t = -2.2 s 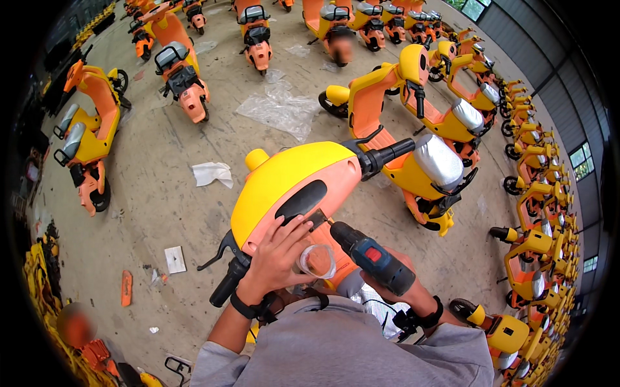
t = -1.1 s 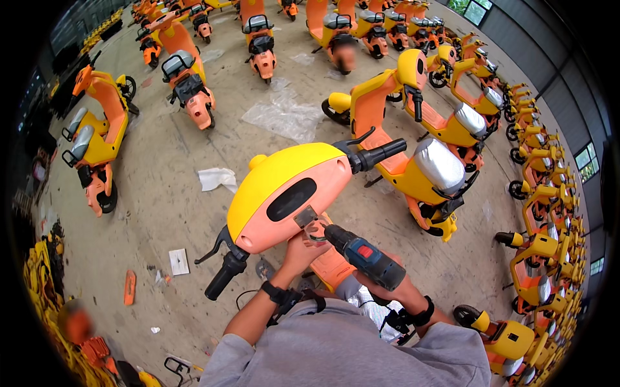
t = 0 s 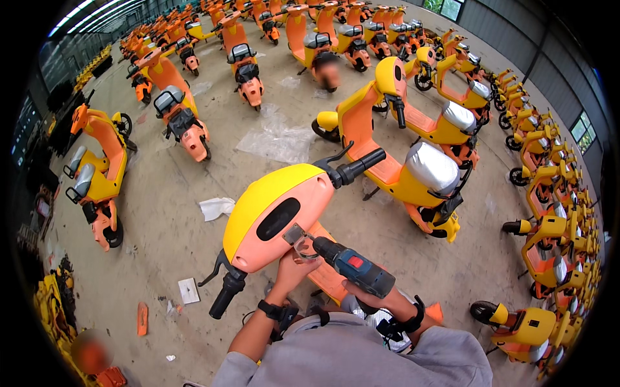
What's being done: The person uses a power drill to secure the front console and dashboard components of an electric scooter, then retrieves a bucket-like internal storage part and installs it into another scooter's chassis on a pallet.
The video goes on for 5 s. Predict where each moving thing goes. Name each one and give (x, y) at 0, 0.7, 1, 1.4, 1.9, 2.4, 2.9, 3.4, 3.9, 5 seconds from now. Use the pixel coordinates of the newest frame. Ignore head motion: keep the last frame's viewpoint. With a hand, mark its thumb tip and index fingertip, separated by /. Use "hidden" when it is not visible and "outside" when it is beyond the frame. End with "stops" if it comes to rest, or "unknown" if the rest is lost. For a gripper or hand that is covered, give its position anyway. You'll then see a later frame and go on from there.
blue cordless power drill: (355, 266) (352, 268) (350, 266) (355, 267) (353, 270) (362, 272) (353, 275) (335, 283) (325, 289) (388, 317)
cut clear plastic bottle with red cap: (306, 249) (304, 248) (305, 249) (306, 248) (305, 249) (302, 262) (301, 296) (293, 286) (293, 289) (281, 275)
left hand: (320, 261)/(308, 241) (316, 263)/(305, 241) (317, 262)/(305, 242) (319, 261)/(307, 243) (319, 262)/(307, 243) (313, 276)/(302, 254) (303, 308)/(300, 278) (294, 298)/(281, 275) (291, 301)/(279, 276) (277, 294)/(277, 259)
right hand: (345, 285)/(347, 274) (346, 286)/(347, 274) (344, 283)/(344, 270) (347, 285)/(349, 274) (346, 288)/(347, 276) (352, 291)/(353, 280) (345, 292)/(348, 281) (331, 297)/(333, 284) (315, 301)/(320, 288) (375, 319)/(381, 319)

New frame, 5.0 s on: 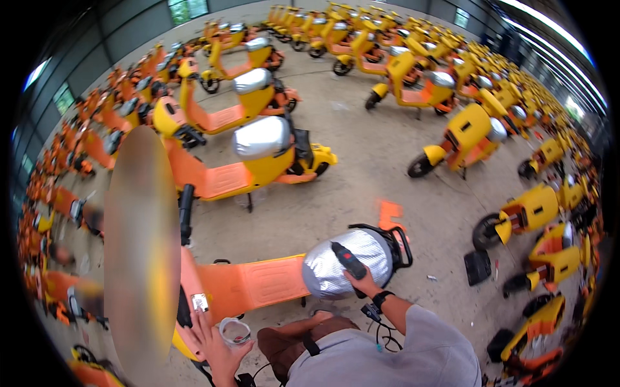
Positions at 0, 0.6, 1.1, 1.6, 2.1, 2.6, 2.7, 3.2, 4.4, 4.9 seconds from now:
blue cordless power drill: (349, 261) (350, 257) (269, 301) (260, 304) (259, 312) (252, 305) (251, 305) (249, 304) (244, 297) (251, 300)
right hand: (343, 274)/(347, 269) (347, 273)/(348, 271) (280, 314)/(275, 304) (274, 320)/(263, 305) (275, 325)/(263, 307) (268, 321)/(259, 310) (268, 322)/(257, 311) (266, 321)/(257, 308) (263, 311)/(259, 299) (271, 310)/(261, 296)

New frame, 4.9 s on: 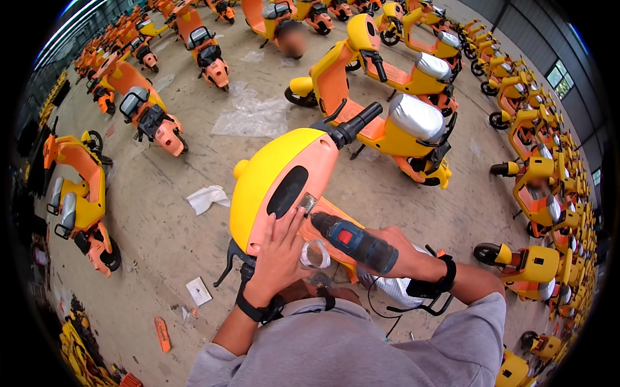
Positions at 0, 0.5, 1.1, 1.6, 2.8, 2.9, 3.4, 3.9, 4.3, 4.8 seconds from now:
blue cordless power drill: (354, 242) (360, 244) (355, 242) (353, 242) (368, 232) (372, 241) (386, 279) (363, 289) (293, 291) (225, 284)
cut clear plastic bottle with red cap: (314, 254) (314, 254) (315, 255) (316, 256) (314, 254) (316, 253) (309, 256) (321, 272) (193, 342) (179, 379)
left hand: (314, 265)/(298, 248) (311, 264)/(298, 247) (312, 264)/(299, 247) (313, 265)/(299, 246) (312, 264)/(297, 246) (314, 264)/(299, 246) (314, 272)/(293, 247) (323, 293)/(304, 261) (206, 357)/(186, 339) (185, 378)/(177, 378)
right hand: (363, 264)/(366, 246) (366, 270)/(364, 251) (362, 268)/(362, 249) (360, 264)/(362, 250) (369, 253)/(372, 242) (371, 261)/(374, 251) (373, 294)/(376, 289) (359, 299)/(357, 287) (307, 298)/(307, 290) (277, 296)/(279, 291)

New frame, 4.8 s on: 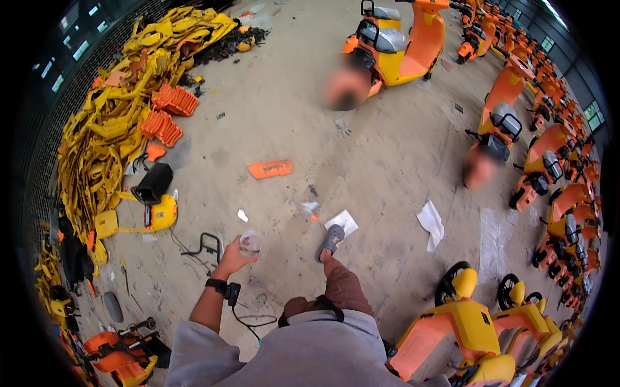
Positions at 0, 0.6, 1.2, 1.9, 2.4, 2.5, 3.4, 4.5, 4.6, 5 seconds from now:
blue cordless power drill: (394, 306) (384, 227) (353, 132) (327, 69) (338, 48) (340, 44) (354, 19) (273, 19) (270, 20) (267, 21)
cut clear plastic bottle with red cap: (250, 244) (226, 211) (214, 167) (224, 81) (243, 50) (247, 43) outside (347, 14) (342, 15) (313, 33)
left hand: (259, 259)/(248, 238) (233, 220)/(223, 210) (218, 170)/(211, 171) (228, 81)/(221, 85) (246, 49)/(242, 53) (248, 44)/(245, 45) outside (342, 13)/(344, 15) (336, 14)/(342, 17) (309, 28)/(314, 36)
right hand: (375, 343)/(378, 342) (378, 239)/(382, 240) (327, 151)/(328, 151) (322, 77)/(324, 76) (314, 63)/(315, 66) (311, 57)/(312, 60) (347, 20)/(348, 20) (276, 16)/(273, 19) (274, 16)/(270, 19) (271, 19)/(270, 21)

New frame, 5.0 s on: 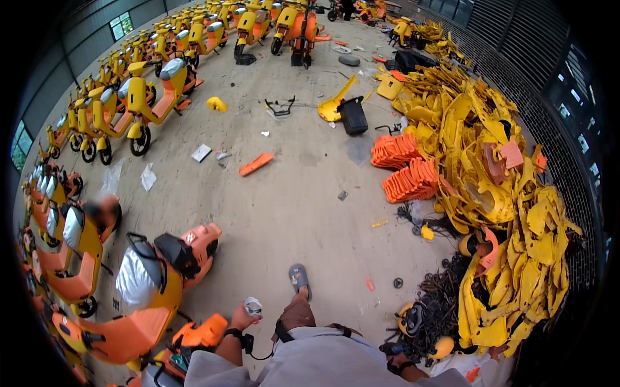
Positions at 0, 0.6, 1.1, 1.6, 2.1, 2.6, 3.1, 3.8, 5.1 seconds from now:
blue cordless power drill: (391, 350) (378, 282) (382, 186) (382, 163) (377, 130) (371, 110) (362, 134) (359, 137) (339, 86)
cut clear plastic bottle with red cap: (252, 308) (264, 196) (260, 167) (287, 114) (291, 92) (285, 97) (269, 104) (284, 98) (339, 81)
left hand: (262, 318)/(249, 304) (270, 204)/(263, 189) (268, 171)/(257, 169) (292, 118)/(285, 114) (298, 94)/(290, 93) (289, 100)/(283, 96) (271, 105)/(266, 100) (287, 102)/(284, 98) (338, 80)/(342, 82)
right hand: (386, 357)/(386, 356) (368, 288)/(371, 288) (379, 193)/(382, 195) (376, 166)/(379, 171) (375, 130)/(378, 134) (367, 111)/(367, 111) (358, 132)/(359, 135) (352, 133)/(355, 136) (337, 84)/(334, 89)

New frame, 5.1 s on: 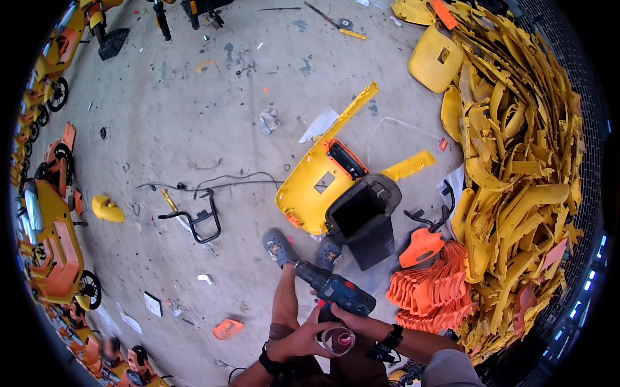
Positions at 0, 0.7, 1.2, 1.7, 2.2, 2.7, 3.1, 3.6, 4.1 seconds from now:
blue cordless power drill: (335, 289) (286, 297) (260, 319) (226, 317) (212, 355) (124, 351) (122, 355) (141, 359) outside
cut clear plastic bottle with red cap: (338, 341) (318, 346) (308, 372) (274, 381) outside outside outside outside outside
black plastic storage bucket: (363, 218) (363, 218) (373, 234) (405, 263) (414, 262) (423, 254) (430, 269) (480, 194) (454, 202)
left hand: (336, 355)/(346, 327) (322, 349)/(320, 327) (313, 372)/(307, 352) (281, 381)/(262, 362) outside outside/(174, 382) outside/(162, 379) outside outside
right hand: (329, 305)/(319, 300) (355, 264)/(352, 246) (371, 268)/(373, 267) (397, 303)/(396, 300) (413, 297)/(409, 293) (425, 283)/(420, 279) (403, 268)/(399, 260) (434, 226)/(426, 216) (447, 231)/(433, 223)

